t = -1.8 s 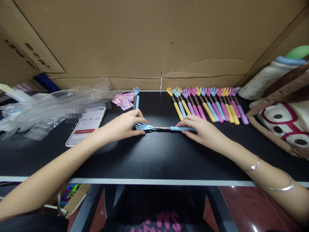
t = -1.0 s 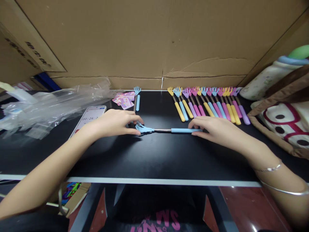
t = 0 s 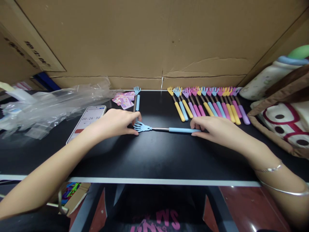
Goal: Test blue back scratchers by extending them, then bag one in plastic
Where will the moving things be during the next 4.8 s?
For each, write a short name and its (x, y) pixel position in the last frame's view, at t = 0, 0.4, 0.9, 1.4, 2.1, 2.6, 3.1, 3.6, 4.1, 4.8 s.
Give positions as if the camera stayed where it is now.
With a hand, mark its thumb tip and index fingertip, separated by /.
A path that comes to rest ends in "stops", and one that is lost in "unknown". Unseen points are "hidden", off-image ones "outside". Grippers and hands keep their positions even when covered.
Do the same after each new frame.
blue telescopic back scratcher: (167, 130) (167, 129) (167, 129) (167, 129) (167, 129) (167, 129) (165, 129) (168, 125) (169, 114) (170, 103)
left hand: (137, 132)/(136, 122) (137, 132)/(135, 123) (137, 131)/(135, 123) (136, 131)/(135, 123) (136, 130)/(136, 122) (143, 131)/(144, 121) (150, 129)/(152, 127) (156, 123)/(149, 125) (122, 108)/(115, 112) (79, 99)/(75, 105)
right hand: (192, 132)/(196, 130) (193, 131)/(196, 129) (193, 131)/(194, 130) (194, 132)/(194, 130) (194, 131)/(194, 130) (192, 124)/(191, 124) (167, 129)/(168, 127) (171, 125)/(170, 125) (208, 114)/(205, 115) (258, 107)/(262, 107)

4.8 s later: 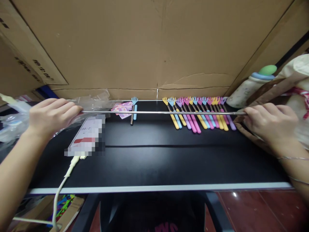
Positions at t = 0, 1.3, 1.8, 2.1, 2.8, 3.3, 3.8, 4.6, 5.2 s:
blue telescopic back scratcher: (164, 113) (169, 118) (169, 135) (167, 132) (161, 115) (164, 115) (166, 115) (168, 125) (166, 114)
left hand: (80, 111)/(76, 116) (106, 118)/(103, 119) (152, 134)/(147, 137) (160, 130)/(151, 133) (82, 110)/(77, 115) (84, 112)/(82, 115) (102, 114)/(103, 117) (147, 122)/(144, 125) (97, 108)/(89, 115)
right hand: (240, 115)/(243, 115) (219, 119)/(222, 117) (171, 133)/(177, 134) (169, 130)/(166, 129) (231, 115)/(233, 117) (233, 120)/(237, 117) (215, 115)/(213, 115) (171, 125)/(176, 126) (226, 115)/(230, 118)

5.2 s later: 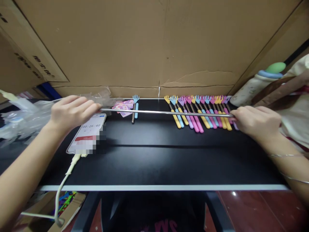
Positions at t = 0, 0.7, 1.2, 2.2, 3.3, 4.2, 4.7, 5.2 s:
blue telescopic back scratcher: (168, 113) (167, 116) (169, 116) (165, 112) (174, 120) (168, 127) stops
left hand: (99, 106)/(90, 113) (89, 112)/(88, 110) (65, 108)/(63, 107) (90, 102)/(85, 96) (129, 126)/(134, 120) (144, 126)/(145, 123) (147, 128)/(142, 128) (156, 129)/(149, 128)
right hand: (230, 115)/(235, 118) (245, 126)/(242, 123) (264, 115)/(269, 115) (246, 109)/(243, 111) (216, 121)/(212, 119) (193, 126)/(188, 129) (175, 129)/(176, 126) (169, 128)/(176, 131)

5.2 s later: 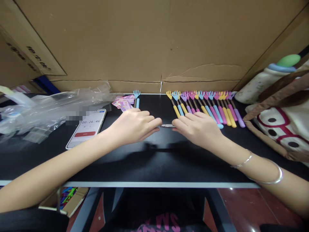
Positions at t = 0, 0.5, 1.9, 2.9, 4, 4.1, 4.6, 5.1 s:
blue telescopic back scratcher: (169, 126) (174, 111) (165, 111) (170, 111) (166, 108) (167, 107) (174, 119) (173, 125)
left hand: (158, 126)/(151, 125) (117, 108)/(110, 108) (85, 112)/(81, 115) (94, 108)/(84, 109) (85, 104)/(81, 107) (87, 103)/(83, 106) (139, 116)/(132, 117) (149, 123)/(140, 124)
right hand: (172, 125)/(179, 128) (222, 111)/(231, 117) (238, 116)/(243, 116) (241, 119)/(251, 120) (239, 115)/(239, 114) (237, 114)/(238, 113) (196, 119)/(201, 121) (185, 124)/(189, 127)

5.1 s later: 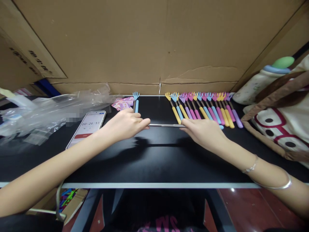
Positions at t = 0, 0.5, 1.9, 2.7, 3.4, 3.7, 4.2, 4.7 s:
blue telescopic back scratcher: (171, 126) (170, 128) (170, 120) (167, 127) (168, 126) (169, 125) (170, 118) (170, 106)
left hand: (148, 124)/(139, 125) (161, 127)/(151, 127) (155, 118)/(158, 115) (156, 128)/(151, 125) (156, 127)/(151, 124) (156, 125)/(151, 123) (135, 115)/(127, 113) (121, 105)/(116, 104)
right hand: (183, 125)/(188, 128) (171, 126)/(175, 128) (176, 122)/(177, 118) (170, 128)/(173, 125) (171, 126)/(179, 126) (174, 125)/(182, 124) (194, 120)/(201, 119) (210, 108)/(220, 111)

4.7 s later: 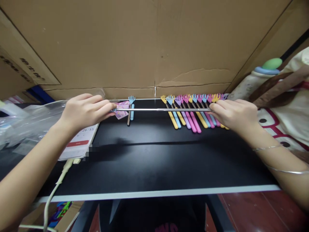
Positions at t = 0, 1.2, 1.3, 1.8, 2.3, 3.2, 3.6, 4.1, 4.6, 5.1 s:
blue telescopic back scratcher: (165, 110) (165, 111) (165, 111) (166, 113) (166, 115) (161, 113) (155, 118) (157, 110) (161, 105) (157, 106)
left hand: (115, 111)/(110, 110) (86, 112)/(85, 110) (87, 112)/(86, 110) (95, 114)/(95, 113) (97, 116)/(95, 116) (86, 111)/(84, 109) (81, 114)/(76, 108) (76, 101)/(68, 97) (71, 106)/(68, 100) (73, 104)/(65, 96)
right hand: (205, 111)/(215, 113) (239, 112)/(243, 110) (238, 112)/(242, 110) (232, 114)/(234, 110) (229, 116)/(231, 113) (234, 117)/(235, 115) (227, 126)/(229, 120) (244, 105)/(242, 110) (263, 94)/(253, 98) (254, 98)/(248, 101)

